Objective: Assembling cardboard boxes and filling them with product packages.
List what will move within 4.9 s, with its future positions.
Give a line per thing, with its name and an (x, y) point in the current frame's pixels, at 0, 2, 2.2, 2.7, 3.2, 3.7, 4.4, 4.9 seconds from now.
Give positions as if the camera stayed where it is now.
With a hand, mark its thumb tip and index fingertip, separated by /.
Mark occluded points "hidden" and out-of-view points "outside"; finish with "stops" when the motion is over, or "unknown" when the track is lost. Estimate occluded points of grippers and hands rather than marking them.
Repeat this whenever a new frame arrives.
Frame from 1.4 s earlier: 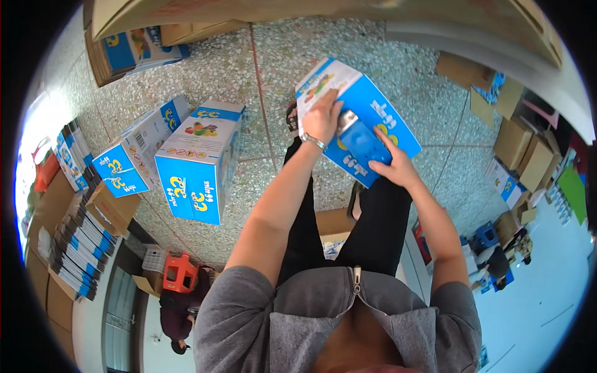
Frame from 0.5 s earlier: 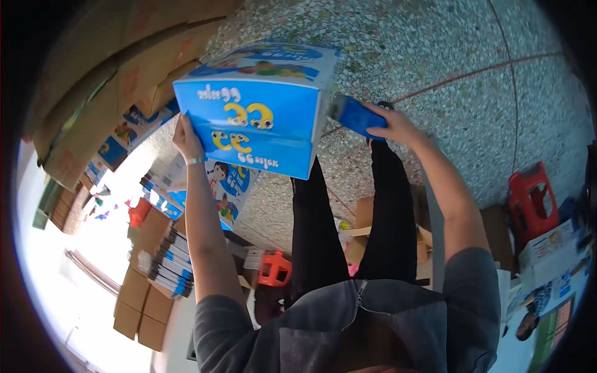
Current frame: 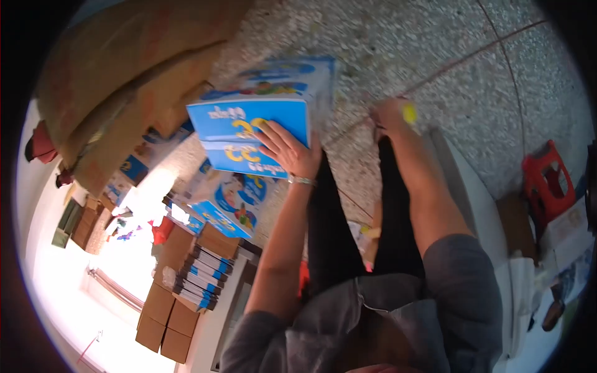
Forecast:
blue and white printed carton: (261, 119) (266, 119) (317, 80) (315, 21) stops
blue and white printed carton: (229, 200) (229, 200) (229, 200) (229, 200) (230, 199) (241, 201) (235, 187) (242, 131)
left hand: (312, 134)/(269, 123) (213, 173)/(222, 149) (209, 184)/(232, 161) (257, 136)/(271, 120) (229, 242)/(239, 236) (218, 214)/(210, 218) (239, 251)/(241, 235) (213, 199)/(216, 187)
right hand: (374, 125)/(375, 111) (367, 142)/(355, 132) (451, 153)/(425, 136) (402, 79)/(409, 80) (199, 191)/(199, 174) (208, 210)/(188, 210) (183, 187)/(201, 188) (204, 120)/(223, 114)

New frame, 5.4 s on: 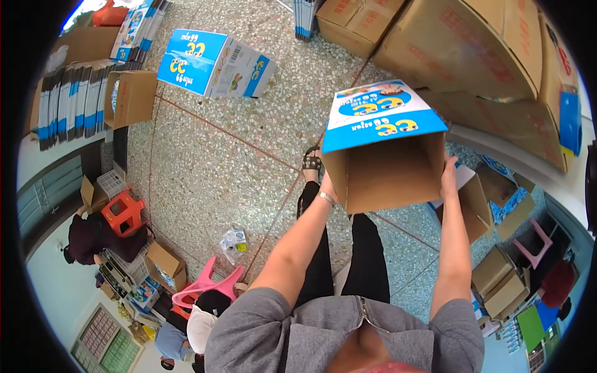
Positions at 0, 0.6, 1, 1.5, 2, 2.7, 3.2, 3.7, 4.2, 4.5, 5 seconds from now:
blue and white printed carton: (466, 200) (466, 200) (466, 200) (466, 200) (466, 200) (466, 200) (466, 200) (466, 200) (452, 204) (435, 202) (433, 192)
blue and white printed carton: (385, 147) (392, 144) (379, 135) (379, 135) (379, 135) (379, 135) (370, 141) (349, 140) (356, 139) (349, 129) (343, 135)
blue and white printed carton: (215, 63) (215, 63) (200, 69) (227, 100) (232, 108) (238, 111) (241, 107) (284, 85) (307, 90) (300, 92) (305, 95)
left hand: (328, 159)/(343, 158) (262, 95)/(240, 86) (205, 70)/(181, 72) (169, 130)/(193, 120) (208, 151)/(220, 147) (204, 117)/(214, 115) (271, 106)/(259, 91) (319, 112)/(320, 96) (327, 138)/(353, 119) (325, 138)/(342, 117) (329, 143)/(340, 126)
right hand: (449, 153)/(433, 147) (440, 134)/(446, 128) (313, 77)/(315, 70) (267, 87)/(273, 100) (252, 128)/(258, 110) (258, 111)/(268, 102) (387, 171)/(418, 182) (388, 159)/(414, 140) (428, 200)/(436, 197) (403, 240)/(405, 228) (400, 205)/(410, 189)

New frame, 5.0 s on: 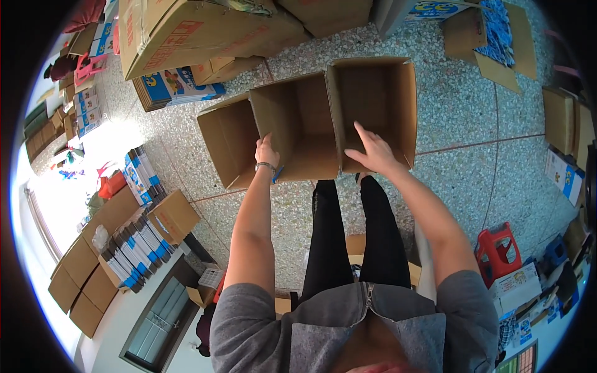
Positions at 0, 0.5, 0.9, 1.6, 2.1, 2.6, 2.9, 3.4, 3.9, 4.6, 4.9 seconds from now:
blue tape dispenser: hidden hidden outside (376, 131) (528, 229) (570, 260) hidden hidden hidden (558, 271) (554, 267)
blue and white printed carton: (375, 112) (370, 119) (370, 119) (392, 120) (520, 232) (571, 267) hidden hidden hidden (564, 267) (558, 264)
blue and white printed carton: (297, 128) (312, 129) (308, 129) (270, 152) (246, 115) (386, 93) (479, 98) (561, 121) (574, 184) (574, 244) (574, 246)
blue and white printed carton: (229, 142) (241, 144) (236, 143) (202, 168) hidden hidden hidden hidden hidden hidden hidden
left hand: (270, 153)/(269, 134) (289, 146)/(278, 135) (280, 148)/(275, 134) (237, 182)/(236, 170) (211, 126)/(209, 115) (413, 36)/(406, 21) (497, 70)/(490, 55) (553, 172)/(552, 158) (564, 226)/(565, 215) (576, 270)/(579, 264) (574, 275)/(576, 271)

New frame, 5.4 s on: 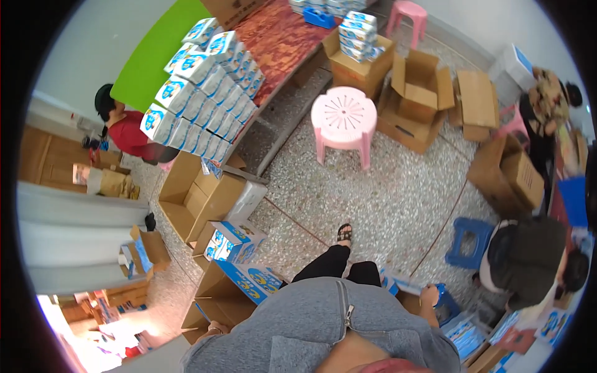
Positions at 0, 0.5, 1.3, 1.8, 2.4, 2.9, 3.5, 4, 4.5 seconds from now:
blue tape dispenser: (444, 302) (402, 131) (342, 105) stops
blue and white printed carton: (403, 291) (394, 298) (379, 309) stops
blue and white printed carton: (238, 287) (282, 274) (309, 251) (299, 237) (293, 231) stops
blue and white printed carton: (203, 319) (239, 309) (274, 294) (276, 278) (270, 279) stops
white and blue product package: hidden hidden hidden (178, 118) (178, 118) (171, 122) (168, 176) (306, 282) (321, 247)
white and blue product package: hidden hidden hidden (203, 57) (203, 57) (203, 62) (219, 44) (281, 235) (286, 236)
left hand: (231, 317)/(229, 312) (267, 305)/(265, 303) (298, 274)/(295, 273) (296, 256)/(295, 256) (205, 169)/(201, 174) (159, 121)/(157, 134) (154, 200)/(155, 199) (309, 296)/(310, 294) (323, 262)/(325, 264)
right hand: (426, 288)/(428, 286) (403, 150)/(397, 141) (365, 120)/(350, 111) (373, 132)/(359, 127) (232, 54)/(233, 47) (210, 56)/(214, 52) (233, 35)/(233, 34) (282, 234)/(279, 226) (300, 231)/(297, 224)

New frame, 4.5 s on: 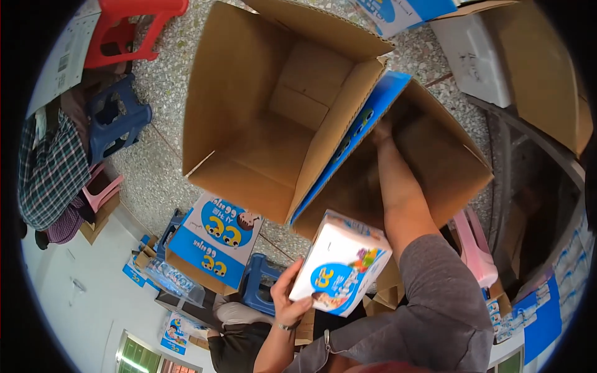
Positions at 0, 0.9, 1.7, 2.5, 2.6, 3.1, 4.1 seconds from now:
blue and white printed carton: (401, 163) (401, 163) (398, 168) (384, 179) stops
white and blue product package: (340, 266) (395, 131) (381, 117) stops
white and blue product package: (395, 167) (365, 107) stops
left hand: (309, 302)/(300, 262) (369, 134)/(372, 131) (394, 124)/(387, 126) (436, 184)/(422, 158) (569, 272)/(581, 243) unknown
right hand: (365, 108)/(377, 102) (433, 208)/(435, 184) (424, 212)/(421, 197) unknown

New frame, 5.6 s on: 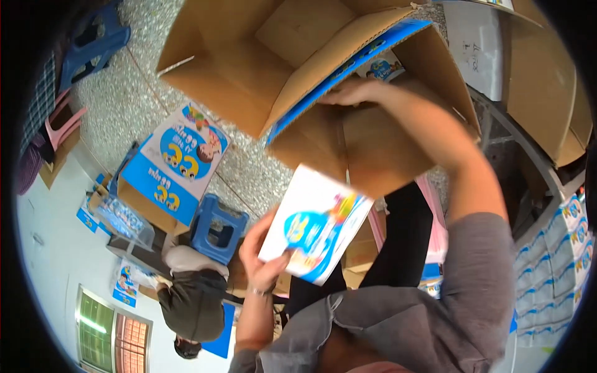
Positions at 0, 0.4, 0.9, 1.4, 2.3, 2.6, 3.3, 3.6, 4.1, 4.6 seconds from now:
blue and white printed carton: (373, 112) (373, 112) (387, 127) (385, 123) (385, 126) (389, 127) (351, 78) stops
white and blue product package: (315, 225) (383, 107) hidden hidden hidden hidden hidden hidden hidden hidden
white and blue product package: (541, 339) (541, 339) (541, 339) (541, 339) (541, 339) (541, 339) (541, 339) (541, 339) (545, 317) (543, 306)
left hand: (289, 255)/(278, 213) (352, 190)/(309, 155) (345, 172)/(304, 148) (333, 175)/(301, 152) (328, 175)/(293, 153) (329, 176)/(297, 152) (507, 290)/(540, 272) unknown
right hand: (329, 103)/(327, 91) (395, 104)/(396, 74) (372, 75)/(372, 64) (368, 112)/(355, 86) (399, 122)/(380, 111) (357, 104)/(341, 105) (497, 356)/(516, 355) unknown

